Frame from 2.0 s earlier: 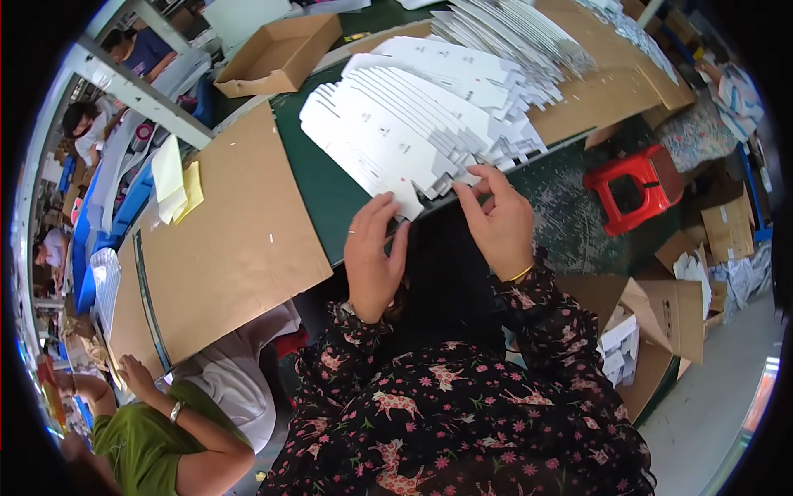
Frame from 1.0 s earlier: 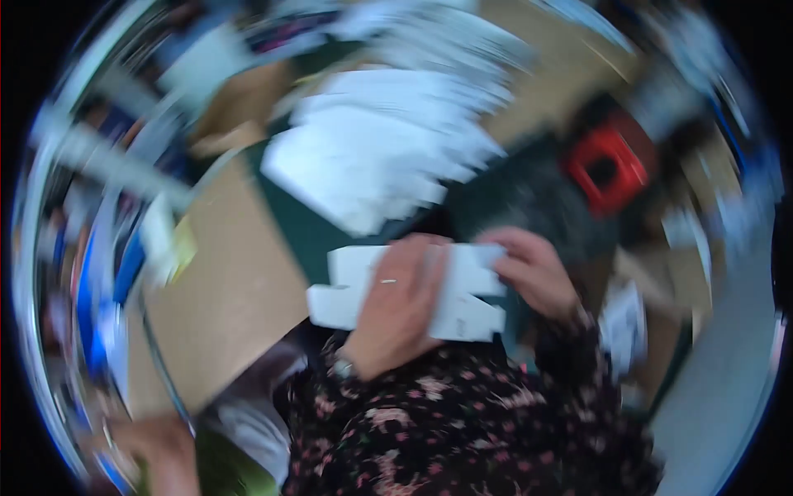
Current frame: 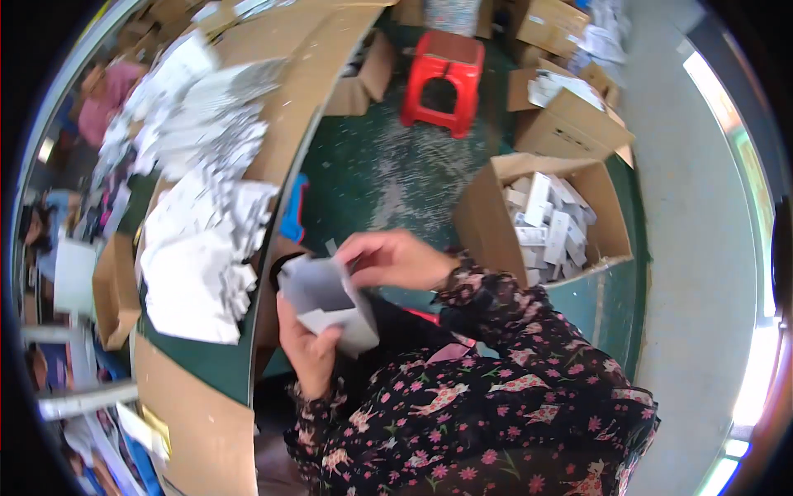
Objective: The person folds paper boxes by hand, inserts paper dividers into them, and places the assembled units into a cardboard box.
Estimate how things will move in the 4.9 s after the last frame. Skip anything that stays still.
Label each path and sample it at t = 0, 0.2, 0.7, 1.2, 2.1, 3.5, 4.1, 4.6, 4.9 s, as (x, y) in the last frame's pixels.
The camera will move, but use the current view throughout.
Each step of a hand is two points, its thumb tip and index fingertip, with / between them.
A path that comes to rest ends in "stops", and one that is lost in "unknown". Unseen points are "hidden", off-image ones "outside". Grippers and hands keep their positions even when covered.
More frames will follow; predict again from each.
white paper box: (327, 305) (335, 291) (312, 315) (291, 341) (310, 341) (351, 278) (343, 272) (401, 283) (400, 306)
left hand: (343, 315)/(309, 283) (317, 296)/(293, 271) (313, 325)/(280, 281) (282, 351)/(247, 302) (319, 357)/(270, 317) (386, 301)/(342, 243) (383, 288)/(336, 231) (424, 317)/(402, 246) (423, 342)/(408, 266)
right hand: (360, 279)/(343, 261) (369, 287)/(361, 263) (346, 334)/(330, 279) (329, 362)/(301, 304) (341, 311)/(333, 304) (368, 267)/(356, 251) (361, 261)/(357, 244) (412, 282)/(414, 263) (411, 316)/(414, 281)

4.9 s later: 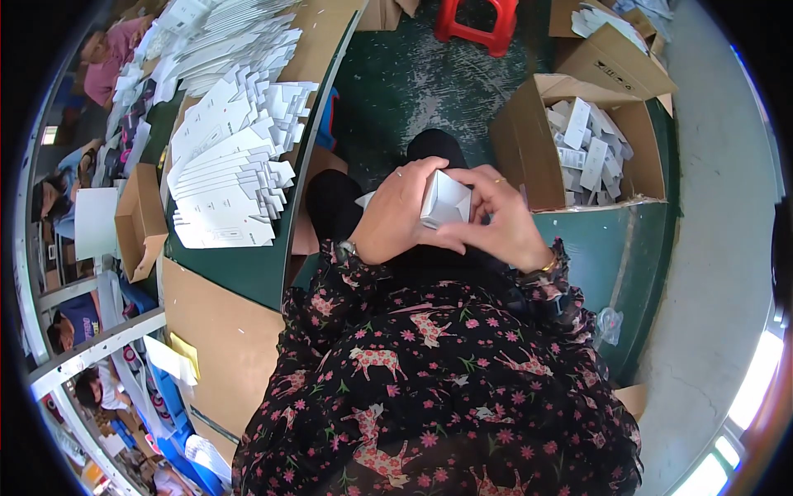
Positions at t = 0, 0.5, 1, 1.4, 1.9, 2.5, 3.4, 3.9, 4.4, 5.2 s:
white paper box: (439, 202) (605, 128) hidden hidden hidden hidden hidden hidden hidden hidden
white paper box: hidden (220, 230) (220, 230) (227, 221) (239, 228) (418, 215) (363, 169) (357, 180) (386, 161) (395, 190)
left hand: (461, 241)/(446, 161) (365, 195)/(332, 162) (260, 243)/(231, 236) (283, 244)/(258, 235) (297, 251)/(249, 225) (461, 244)/(432, 163) (359, 185)/(301, 163) (360, 190)/(321, 164) (373, 174)/(356, 140) (418, 219)/(379, 170)
right hand: (450, 213)/(452, 177) (592, 164)/(591, 156) (408, 172)/(401, 167) (267, 192)/(259, 174) (290, 202)/(287, 188) (482, 179)/(460, 153) (402, 173)/(387, 148) (401, 203)/(382, 180) (415, 139)/(399, 127) (407, 169)/(395, 146)

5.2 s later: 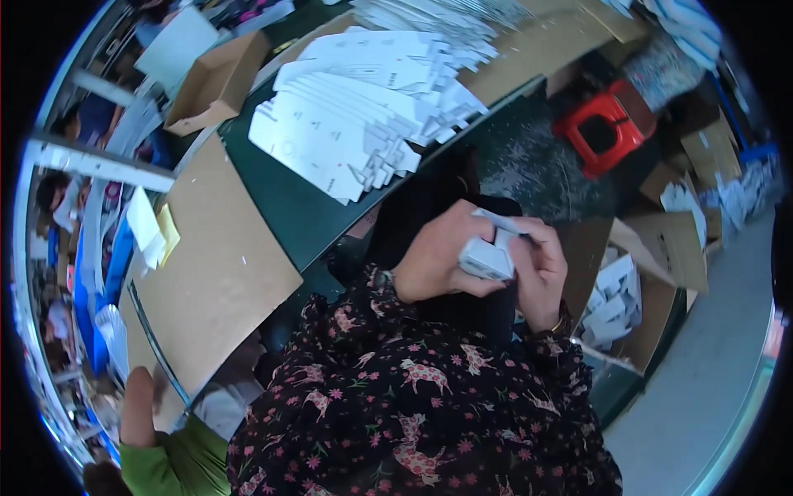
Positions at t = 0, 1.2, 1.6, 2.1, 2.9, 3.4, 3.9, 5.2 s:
white paper box: (487, 248) (463, 254) (495, 242) (639, 303) hidden hidden hidden hidden
white paper box: (301, 151) (301, 151) (301, 151) (301, 151) (304, 151) (354, 226) (452, 275) (487, 246)
left hand: (494, 286)/(501, 228) (484, 292)/(493, 219) (500, 284)/(521, 236) (410, 199)/(407, 170) (367, 202)/(345, 180) (413, 239)/(401, 172) (495, 309)/(511, 233) (491, 275)/(477, 206)
right hand: (517, 242)/(520, 218) (489, 259)/(497, 241) (540, 274)/(546, 261) (590, 279)/(589, 268) (388, 155)/(397, 135) (483, 171)/(478, 151) (542, 252)/(538, 226) (461, 273)/(473, 228)

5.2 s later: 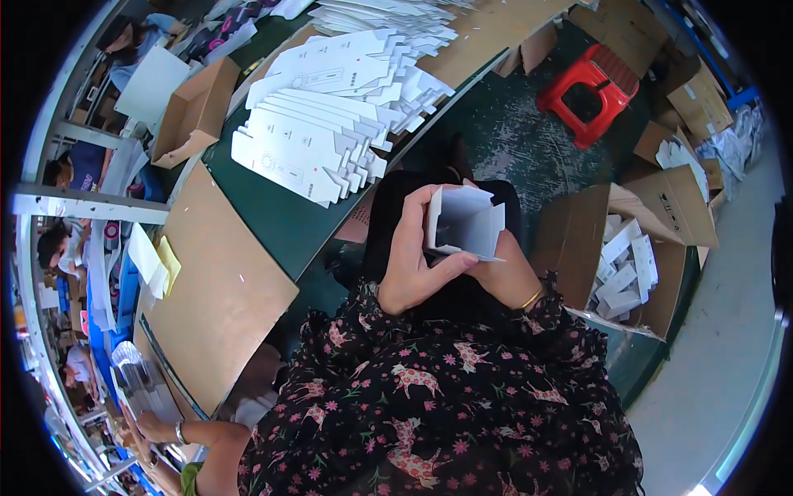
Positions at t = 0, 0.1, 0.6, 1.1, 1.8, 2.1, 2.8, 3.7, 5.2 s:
white paper box: (465, 226) (468, 226) (434, 220) (467, 225) (469, 233) (469, 247) (475, 244) (464, 244) hidden
left hand: (474, 255)/(448, 187) (473, 254)/(453, 191) (419, 218)/(436, 181) (468, 231)/(467, 186) (476, 270)/(471, 208) (475, 283)/(476, 205) (484, 280)/(488, 209) (491, 280)/(505, 223) (331, 207)/(312, 168)
right hand: (449, 259)/(454, 211) (444, 257)/(456, 199) (447, 256)/(444, 205) (480, 219)/(477, 208) (488, 234)/(484, 215) (487, 253)/(487, 232) (483, 250)/(493, 229) (493, 254)/(505, 233) (381, 175)/(389, 167)

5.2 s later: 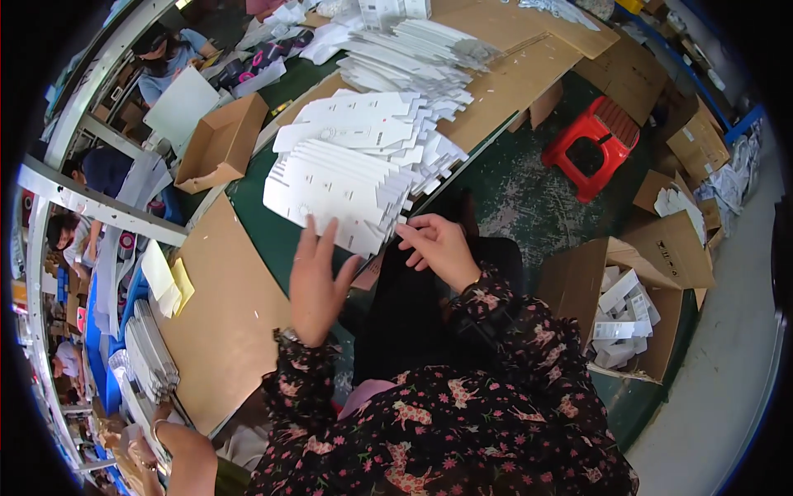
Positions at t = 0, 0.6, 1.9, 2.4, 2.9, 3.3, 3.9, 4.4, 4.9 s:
white paper box: (322, 211) (338, 181) (417, 261) (480, 309) (515, 304) (491, 258) (453, 265) (477, 295) (496, 291)
left hand: (352, 259)/(337, 221) (370, 210)/(353, 161) (440, 281)/(441, 204) (483, 347)/(502, 263) (484, 338)/(504, 271) (460, 268)/(459, 217) (451, 266)/(442, 233) (466, 288)/(476, 257) (497, 328)/(505, 277)
right hand: (400, 232)/(406, 225) (422, 176)/(423, 178) (458, 260)/(453, 226) (519, 306)/(514, 265) (536, 297)/(524, 267) (506, 290)/(505, 254) (471, 303)/(479, 261) (482, 287)/(482, 270) (512, 276)/(515, 254)

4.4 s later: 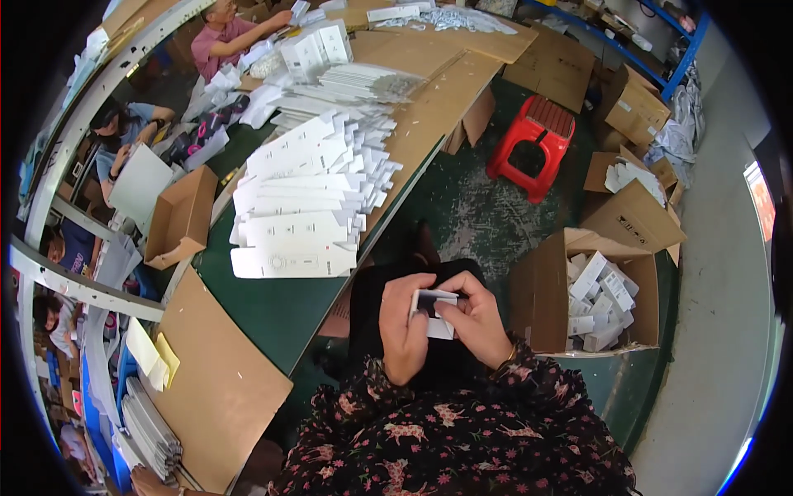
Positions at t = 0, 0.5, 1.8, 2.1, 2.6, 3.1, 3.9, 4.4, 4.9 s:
white paper box: (434, 314) (453, 306) (440, 323) (430, 305) (614, 286) hidden hidden hidden hidden
white paper box: (294, 252) (294, 252) (294, 252) (294, 252) (294, 252) (297, 256) (361, 297) (399, 329) (429, 306)
left hand: (423, 310)/(426, 279) (464, 340)/(457, 291) (464, 353)/(453, 296) (469, 352)/(474, 299) (371, 279)/(356, 245) (312, 267)/(303, 217) (385, 306)/(373, 249) (429, 355)/(425, 283) (421, 327)/(416, 270)
right hand: (439, 306)/(436, 290) (464, 288)/(463, 267) (455, 328)/(457, 304) (484, 308)/(488, 298) (573, 294)/(564, 289) (435, 292)/(428, 288) (419, 295)/(411, 259) (458, 311)/(441, 274) (483, 292)/(447, 269)

